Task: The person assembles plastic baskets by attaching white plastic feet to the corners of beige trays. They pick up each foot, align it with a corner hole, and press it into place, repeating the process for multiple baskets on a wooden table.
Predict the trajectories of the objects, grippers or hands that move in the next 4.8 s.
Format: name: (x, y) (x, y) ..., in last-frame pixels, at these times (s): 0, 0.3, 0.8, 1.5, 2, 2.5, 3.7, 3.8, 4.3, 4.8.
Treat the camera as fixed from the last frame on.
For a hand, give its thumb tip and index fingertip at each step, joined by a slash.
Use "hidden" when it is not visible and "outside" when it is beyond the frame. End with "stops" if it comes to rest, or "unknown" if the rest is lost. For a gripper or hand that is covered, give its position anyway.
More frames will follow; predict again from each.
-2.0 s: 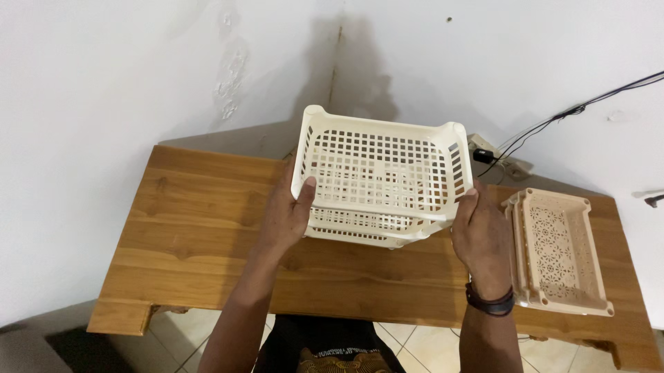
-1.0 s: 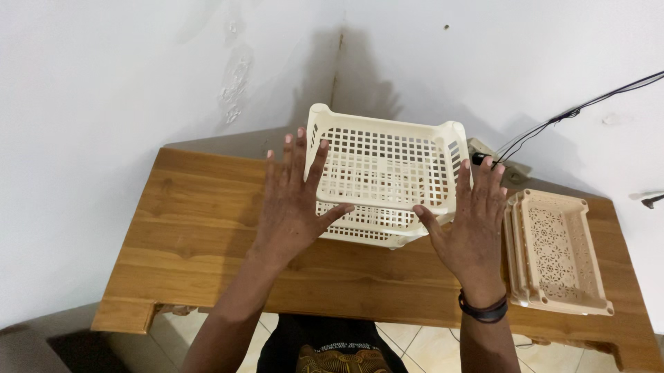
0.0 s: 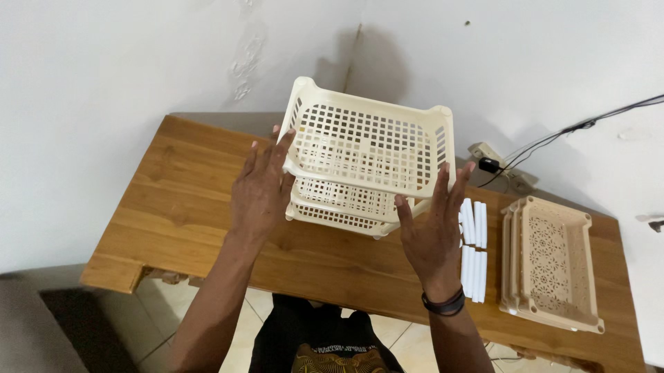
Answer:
cream three-tier basket rack: (361, 159) (336, 156) (289, 151) (225, 138) (231, 141) (239, 142) (189, 151) (188, 152) (154, 147) (152, 145)
left hand: (292, 169)/(287, 128) (269, 171)/(245, 127) (225, 166)/(199, 121) (162, 153)/(129, 108) (183, 183)/(124, 126) (170, 176)/(178, 165) (209, 252)/(194, 223) (198, 251)/(182, 219) (168, 235)/(128, 213) (163, 235)/(129, 213)
right hand: (399, 201)/(448, 165) (376, 197)/(423, 160) (328, 195)/(369, 159) (260, 187)/(294, 149) (284, 204)/(329, 187) (256, 221)/(299, 200) (232, 155)/(239, 120) (226, 160)/(251, 120) (142, 221)/(167, 173) (142, 227)/(168, 183)

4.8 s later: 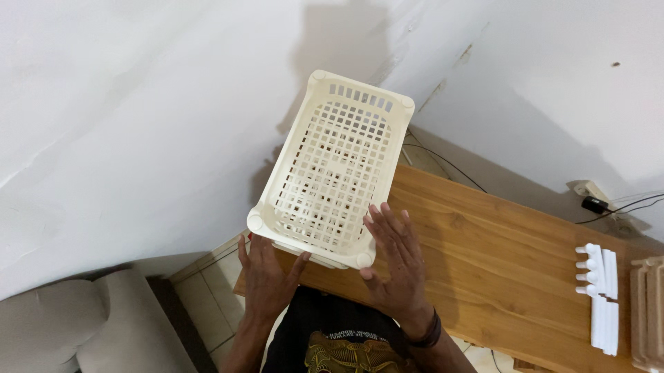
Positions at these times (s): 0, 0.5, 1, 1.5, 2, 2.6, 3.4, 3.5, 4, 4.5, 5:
cream three-tier basket rack: (331, 172) (319, 178) stops
left hand: (310, 255)/(274, 228) (315, 257)/(270, 221) (330, 284)/(312, 270) (394, 280)/(390, 238) (425, 276)/(419, 233) (508, 297)/(497, 256) (522, 294)/(511, 262) (523, 294)/(512, 263) (528, 314)/(523, 286) (574, 320)/(563, 296) (614, 326)/(605, 307)
right hand: (361, 268)/(367, 219) (381, 243)/(406, 197) (385, 241)/(414, 203) (415, 255)/(442, 225) (441, 269)/(465, 245) (522, 306)/(549, 282) (534, 300)/(560, 277) (533, 299)/(562, 277) (534, 311)/(558, 288) (586, 326)/(603, 301) (623, 336)/(635, 311)

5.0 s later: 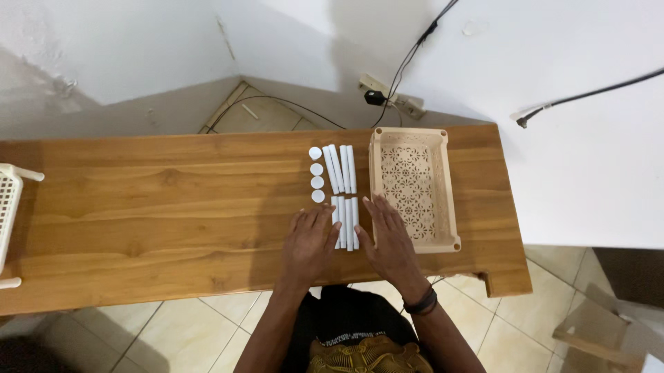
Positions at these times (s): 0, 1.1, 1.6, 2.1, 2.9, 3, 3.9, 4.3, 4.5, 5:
left hand: (338, 224)/(332, 208) (385, 227)/(375, 201) (394, 220)/(381, 196) (376, 210)/(367, 187) (375, 209)/(359, 183) (377, 204)/(359, 181) (363, 189)/(351, 179) (372, 147)/(359, 140) stops
right hand: (359, 229)/(369, 199) (406, 217)/(418, 187) (423, 216)/(434, 187) (428, 207)/(439, 180) (431, 203)/(439, 179) (431, 203)/(439, 179) (435, 187)/(445, 168) (423, 147)/(430, 140) stops

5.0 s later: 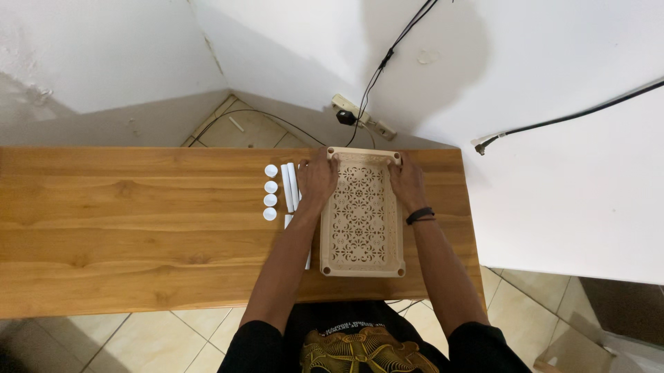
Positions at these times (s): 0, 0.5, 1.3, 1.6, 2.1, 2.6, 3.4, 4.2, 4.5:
beige floral-pattern tray: (363, 212) (363, 215) (369, 218) (370, 217) (380, 219) (378, 219) (379, 239) (371, 213) (372, 214)
left hand: (335, 157)/(327, 150) (336, 158)/(329, 150) (338, 153)/(329, 146) (337, 153)/(328, 148) (345, 187)/(327, 152) (338, 232)/(331, 192) (344, 242)/(349, 197) (335, 248)/(307, 200) (343, 268)/(302, 205)
right hand: (389, 160)/(396, 155) (390, 159)/(397, 150) (397, 164)/(410, 145) (398, 201)/(416, 169) (407, 229)/(424, 193) (408, 231)/(423, 198) (416, 219)/(413, 185) (437, 218)/(428, 193) (435, 230)/(435, 196)

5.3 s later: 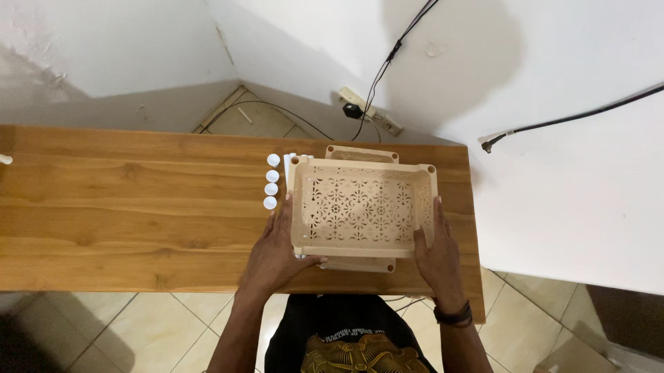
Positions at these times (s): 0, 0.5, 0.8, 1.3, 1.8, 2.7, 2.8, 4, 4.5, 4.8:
beige floral-pattern tray: (363, 208) (356, 207) (331, 201) (237, 184) (177, 181) (171, 179) (172, 179) (153, 182) (163, 180) (159, 177)
left hand: (327, 264)/(285, 194) (319, 265)/(277, 195) (293, 255)/(252, 186) (193, 238)/(155, 171) (145, 236)/(94, 171) (131, 231)/(87, 166) (132, 232)/(90, 168) (103, 198)/(92, 185) (131, 198)/(90, 172) (122, 191)/(90, 164)
right hand: (417, 228)/(439, 198) (411, 224)/(432, 195) (389, 220)/(410, 192) (292, 205)/(320, 177) (231, 201)/(252, 168) (227, 198)/(252, 167) (227, 199)/(253, 169) (197, 207)/(243, 178) (200, 199)/(240, 176) (191, 198)/(228, 174)

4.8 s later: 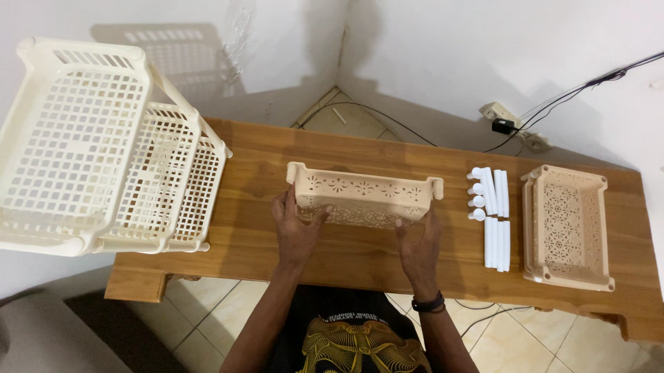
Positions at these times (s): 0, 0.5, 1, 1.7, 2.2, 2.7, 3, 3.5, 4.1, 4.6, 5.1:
beige floral-pattern tray: (363, 197) (360, 197) (367, 187) (361, 184) (356, 186) (355, 181) (362, 177) (367, 181) (364, 184) (374, 180) (376, 177)
left hand: (332, 210)/(295, 180) (329, 200)/(291, 175) (346, 211)/(303, 165) (333, 207)/(301, 172) (332, 205)/(298, 175) (328, 211)/(294, 169) (330, 218)/(294, 175) (335, 215)/(292, 170) (307, 196)/(293, 174) (304, 164)/(318, 157) (337, 172)/(364, 164)
right hand: (395, 219)/(426, 197) (391, 217)/(421, 191) (403, 203)/(430, 186) (408, 209)/(427, 184) (395, 222)/(422, 188) (392, 231)/(423, 189) (401, 216)/(426, 188) (407, 221)/(434, 200) (408, 224)/(432, 202) (346, 233)/(388, 204) (329, 222)/(349, 202)

